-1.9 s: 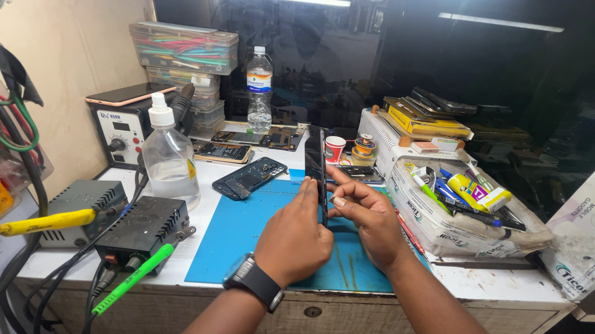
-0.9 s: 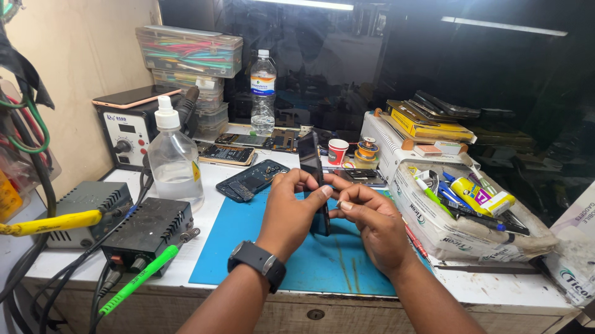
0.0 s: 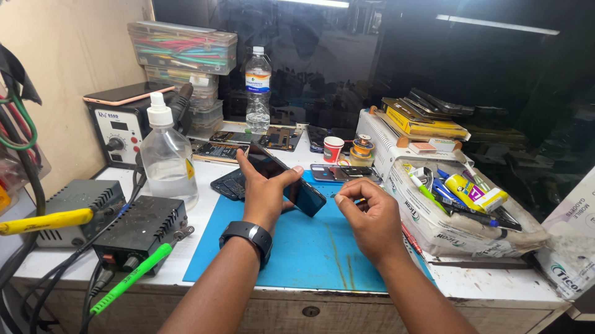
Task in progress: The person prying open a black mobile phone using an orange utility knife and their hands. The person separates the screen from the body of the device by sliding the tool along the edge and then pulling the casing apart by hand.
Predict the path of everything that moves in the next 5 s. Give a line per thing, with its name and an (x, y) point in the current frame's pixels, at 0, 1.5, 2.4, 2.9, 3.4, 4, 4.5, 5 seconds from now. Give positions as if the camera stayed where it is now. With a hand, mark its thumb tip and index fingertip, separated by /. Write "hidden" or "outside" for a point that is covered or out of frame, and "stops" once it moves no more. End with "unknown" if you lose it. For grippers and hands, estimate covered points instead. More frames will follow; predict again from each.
left hand: (300, 172)/(234, 152) (306, 170)/(244, 145) stops

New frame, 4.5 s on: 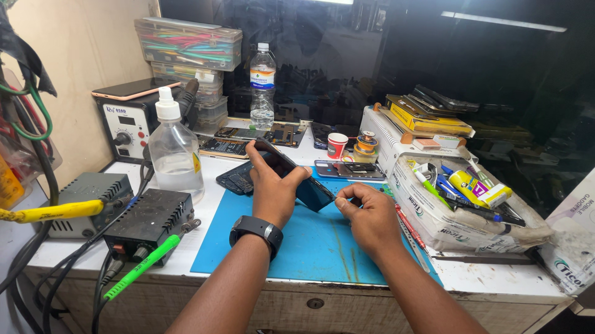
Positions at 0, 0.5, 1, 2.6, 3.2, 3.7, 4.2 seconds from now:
left hand: (307, 169)/(250, 139) (307, 170)/(246, 141) (307, 167)/(250, 146) (304, 166)/(263, 155) (306, 166)/(269, 154) (307, 167)/(268, 154) (307, 167)/(264, 152)
right hand: (337, 203)/(339, 202) (337, 202)/(338, 202) (339, 198)/(341, 200) (353, 184)/(339, 192) (356, 182)/(339, 194) (351, 185)/(337, 195) (335, 198)/(340, 200)

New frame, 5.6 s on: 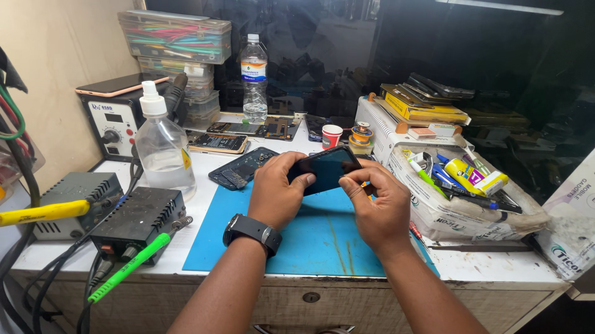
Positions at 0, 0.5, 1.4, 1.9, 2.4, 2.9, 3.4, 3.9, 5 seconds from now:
black mobile phone: (323, 172) (318, 166) (320, 166) (318, 169) (318, 167) (325, 176) (315, 166) (311, 172) (306, 175)
small thin metal blade: hidden (361, 164) (363, 168) (361, 171) (361, 164) (367, 153) (345, 138) (323, 128) (335, 135)
left hand: (312, 176)/(307, 161) (305, 169)/(298, 159) (305, 172)/(301, 160) (304, 171)/(300, 162) (304, 169)/(300, 160) (316, 177)/(318, 171) (312, 163)/(295, 128) (319, 155)/(315, 130) (316, 162)/(318, 126)
right hand: (344, 179)/(346, 179) (365, 167)/(363, 161) (367, 168)/(366, 167) (365, 171)/(364, 171) (369, 163)/(367, 165) (371, 159)/(377, 162) (349, 134)/(350, 144) (331, 128)/(331, 138) (343, 137)/(344, 139)

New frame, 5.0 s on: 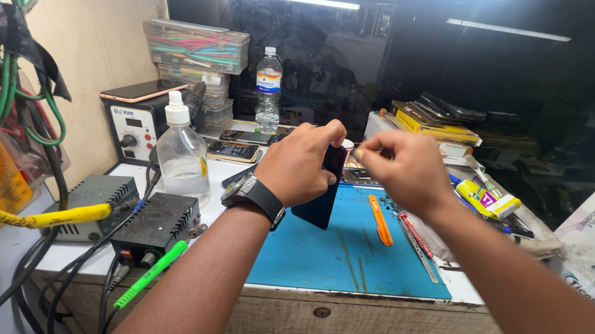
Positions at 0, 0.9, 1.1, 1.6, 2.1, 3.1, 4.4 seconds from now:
small thin metal blade: (353, 151) (347, 162) (347, 162) (349, 161) (349, 161) (345, 164) (343, 183)
left hand: (333, 176)/(336, 142) (329, 173)/(335, 142) (329, 171)/(335, 142) (330, 167)/(338, 143) (331, 164)/(338, 143) (328, 169)/(335, 145) (347, 152)/(331, 145)
right hand: (361, 154)/(361, 155) (353, 164)/(351, 169) (352, 164)/(351, 168) (354, 162)/(354, 168) (357, 163)/(357, 169) (351, 166)/(347, 170) (346, 185)/(349, 190)

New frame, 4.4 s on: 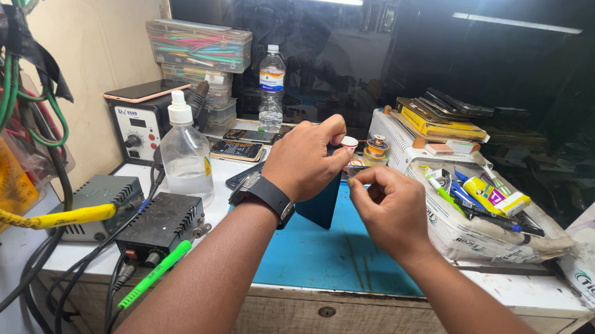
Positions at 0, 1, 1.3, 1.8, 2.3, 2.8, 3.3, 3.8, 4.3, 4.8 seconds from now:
black mobile phone: (324, 190) (323, 193) (322, 193) (322, 193) (319, 190) (316, 189) (316, 185) (314, 184) (313, 182) (308, 180)
small thin metal blade: (348, 181) (342, 180) (343, 180) (341, 181) (338, 181) (335, 177) (336, 197) (331, 198) (330, 196) (326, 197)
left hand: (352, 149)/(335, 142) (348, 148)/(336, 142) (349, 149)/(336, 144) (349, 149)/(333, 144) (344, 149)/(328, 143) (343, 148)/(323, 141) (336, 144)/(318, 140) (334, 142)/(315, 137) (325, 141)/(309, 139) (316, 139)/(299, 135)
right hand: (351, 183)/(354, 187) (345, 183)/(349, 191) (345, 182)/(350, 190) (340, 182)/(346, 189) (341, 183)/(340, 184) (337, 181)/(339, 182) (340, 202)/(345, 206) (333, 202)/(339, 203) (332, 198)/(334, 199) (330, 199)/(336, 199)

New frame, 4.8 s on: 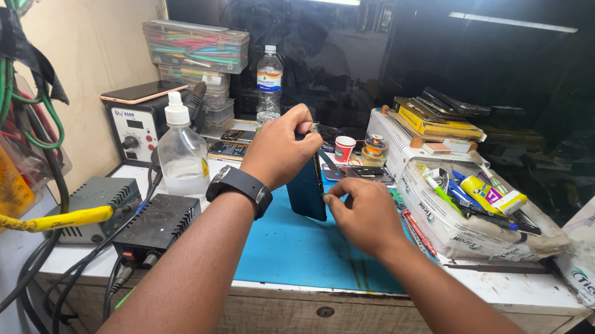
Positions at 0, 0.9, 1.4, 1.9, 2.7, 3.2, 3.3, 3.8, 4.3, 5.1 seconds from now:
black mobile phone: (306, 179) (303, 178) (305, 178) (308, 178) (308, 178) (310, 184) (315, 184) (318, 179) stops
small thin metal blade: (324, 197) (330, 213) (330, 213) (331, 210) (330, 212) (333, 224) (341, 222) (344, 211) (342, 211) (375, 200)
right hand: (329, 199)/(334, 199) (332, 216)/(338, 220) (332, 217)/(339, 220) (334, 215)/(340, 219) (332, 215)/(338, 219) (339, 227)/(340, 228) (346, 225)/(346, 228) (347, 213)/(347, 217) (345, 212)/(346, 215) (379, 201)/(381, 200)

